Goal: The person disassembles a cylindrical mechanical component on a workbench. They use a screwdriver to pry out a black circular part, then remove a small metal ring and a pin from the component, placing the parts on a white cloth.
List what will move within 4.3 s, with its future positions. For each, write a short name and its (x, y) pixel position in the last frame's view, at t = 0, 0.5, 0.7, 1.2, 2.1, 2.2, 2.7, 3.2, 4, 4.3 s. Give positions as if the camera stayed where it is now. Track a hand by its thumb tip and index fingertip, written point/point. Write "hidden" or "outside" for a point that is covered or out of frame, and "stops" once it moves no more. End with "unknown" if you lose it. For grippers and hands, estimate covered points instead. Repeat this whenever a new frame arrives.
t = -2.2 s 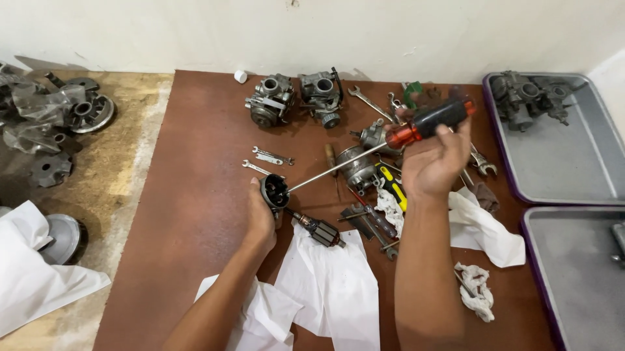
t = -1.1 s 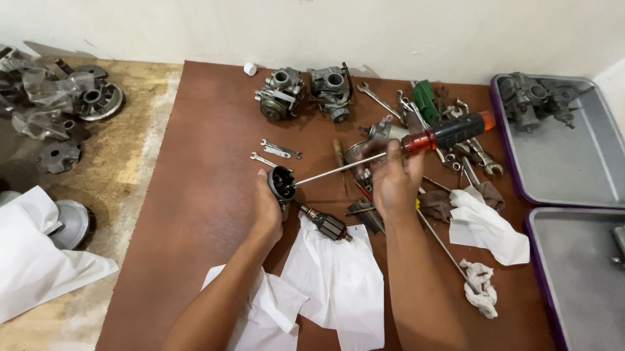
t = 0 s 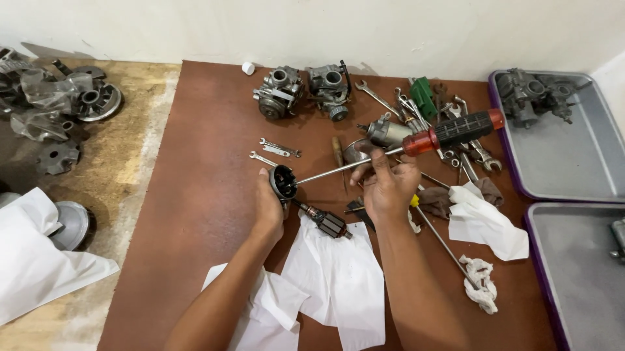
round metal motor end cap: (283, 182) (284, 184) (285, 184) (285, 185) (284, 184) (283, 184) (288, 191) (297, 209) (296, 200) (294, 198)
red and black screwdriver: (412, 146) (411, 144) (415, 146) (436, 149) (445, 152) (449, 152) (426, 154) (421, 157) (461, 174) (429, 190)
motor armature: (329, 223) (329, 223) (329, 223) (329, 223) (329, 223) (329, 223) (334, 208) (341, 203) stops
small metal screw: hidden hidden hidden (297, 179) (340, 224) (341, 222) (327, 237) (320, 250) (309, 271) (309, 271)
left hand: (265, 163)/(281, 186) (262, 164)/(282, 186) (264, 164)/(281, 187) (264, 165)/(285, 189) (261, 162)/(285, 186) (260, 165)/(283, 187) (273, 165)/(294, 185) (286, 179)/(313, 206) (277, 174)/(311, 199) (274, 172)/(308, 195)
right hand: (380, 150)/(392, 137) (389, 149)/(381, 149) (396, 148)/(384, 149) (419, 149)/(406, 141) (428, 160)/(418, 159) (433, 159)/(422, 159) (410, 165)/(397, 166) (403, 169)/(390, 169) (436, 175)/(418, 169) (399, 187)/(383, 182)

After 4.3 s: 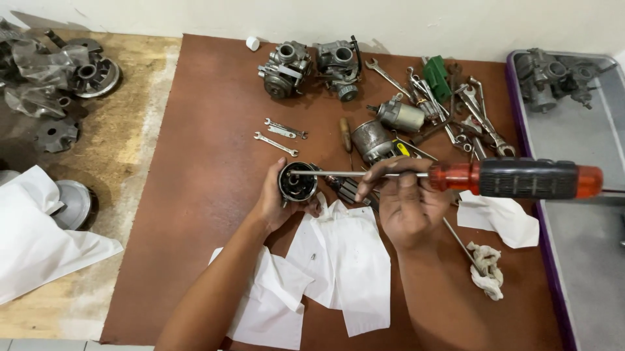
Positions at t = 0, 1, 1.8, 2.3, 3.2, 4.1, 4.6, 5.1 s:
round metal motor end cap: (297, 182) (296, 178) (302, 178) (301, 177) (304, 183) stops
red and black screwdriver: (441, 176) (405, 177) (406, 148) (415, 162) (412, 188) (413, 193) (420, 176) (421, 177)
left hand: (277, 155)/(311, 179) (275, 151)/(308, 177) (283, 155)/(314, 180) (281, 155)/(310, 180) (288, 160)/(315, 190) (296, 165)/(317, 197) (294, 163)/(315, 197) (293, 162)/(310, 198)
right hand: (410, 174)/(392, 168) (355, 175)/(444, 140) (388, 152)/(507, 140) (413, 160)/(577, 180) (462, 230)/(575, 215) (494, 244)/(592, 213) (487, 196)/(598, 171) (491, 200)/(607, 168)

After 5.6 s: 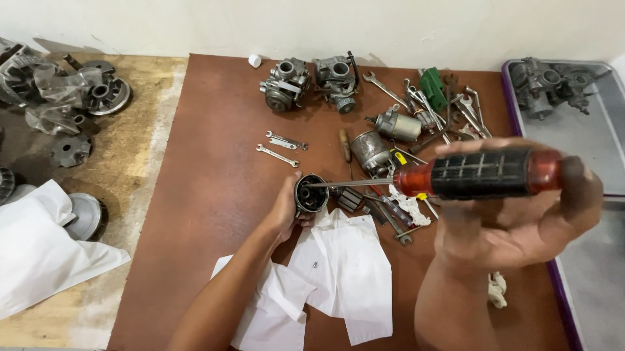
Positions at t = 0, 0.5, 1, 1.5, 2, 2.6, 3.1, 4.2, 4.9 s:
round metal motor end cap: (311, 194) (312, 194) (312, 193) (312, 194) (307, 188) (301, 184) (300, 182) (304, 189) (304, 187)
red and black screwdriver: (410, 180) (417, 176) (420, 177) (434, 180) (419, 212) (357, 183) (337, 217) (362, 244) (362, 244)
left hand: (296, 172)/(312, 206) (296, 172)/(306, 208) (295, 171)/(307, 207) (295, 171)/(316, 204) (291, 164)/(312, 201) (283, 159)/(313, 197) (280, 159)/(311, 195) (293, 160)/(303, 199) (288, 160)/(305, 199)
right hand: (449, 188)/(578, 187) (492, 225)/(582, 159) (497, 201)/(583, 154) (529, 198)/outside (414, 186)/(421, 143) (347, 192)/(341, 171) (338, 223)/(336, 202) (306, 185)/(301, 180) (338, 216)/(357, 202)

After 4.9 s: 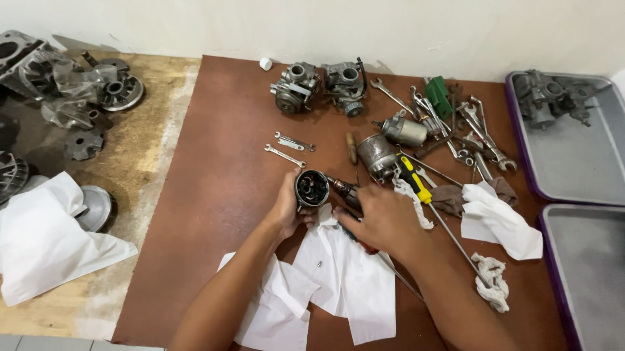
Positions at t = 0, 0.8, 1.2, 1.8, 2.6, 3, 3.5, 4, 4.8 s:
red and black screwdriver: (368, 246) (409, 187) (438, 119) (424, 122) (425, 124) (416, 132) (406, 121) stops
right hand: (344, 218)/(363, 205) (410, 209)/(407, 217) (412, 132)/(410, 121) (395, 134)/(396, 130) (395, 135)/(395, 132) (389, 141)/(378, 136) (372, 138)/(365, 137) (377, 140)/(364, 125) (377, 141)/(363, 127)

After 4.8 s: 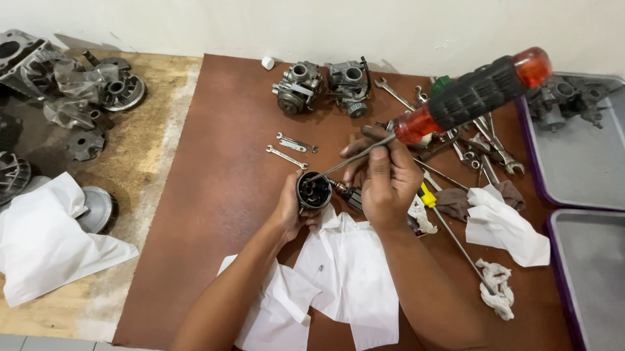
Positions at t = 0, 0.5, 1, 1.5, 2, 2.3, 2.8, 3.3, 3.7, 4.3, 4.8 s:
red and black screwdriver: (410, 127) (407, 132) (412, 134) (412, 130) (451, 128) (414, 134) (363, 181) (360, 183) (361, 184) (362, 185) (355, 182)
right hand: (378, 146)/(364, 131) (372, 145)/(380, 120) (368, 146)/(375, 121) (367, 149)/(361, 143) (403, 147)/(384, 125) (405, 175)/(391, 173) (377, 210)/(380, 207) (379, 209)/(383, 205) (381, 211)/(384, 210) (385, 211)/(384, 206) (336, 209)/(334, 200)

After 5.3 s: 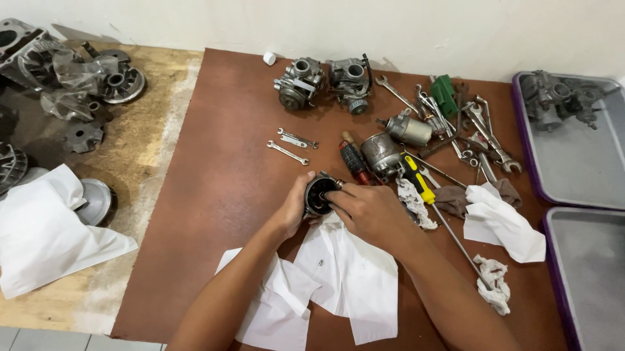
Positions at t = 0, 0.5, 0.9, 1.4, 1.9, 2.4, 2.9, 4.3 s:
round metal motor end cap: (320, 195) (318, 192) (309, 194) (308, 199) (308, 199) (306, 200) (306, 198) (293, 179)
small metal screw: hidden hidden (349, 232) (338, 240) stops
small metal ring terminal piece: hidden (333, 196) (352, 227) (344, 236) (349, 220) (349, 187) (348, 179) (340, 180)
left hand: (311, 163)/(324, 199) (309, 160)/(322, 199) (297, 161)/(313, 199) (298, 169)/(319, 202) (295, 168)/(313, 206) (293, 170)/(312, 207) (292, 168)/(311, 206) (277, 158)/(310, 190)
right hand: (332, 202)/(330, 198) (344, 207)/(341, 199) (362, 242)/(362, 237) (350, 245)/(353, 243) (360, 227)/(347, 224) (357, 199)/(353, 187) (354, 181)/(341, 175) (342, 177)/(340, 173)

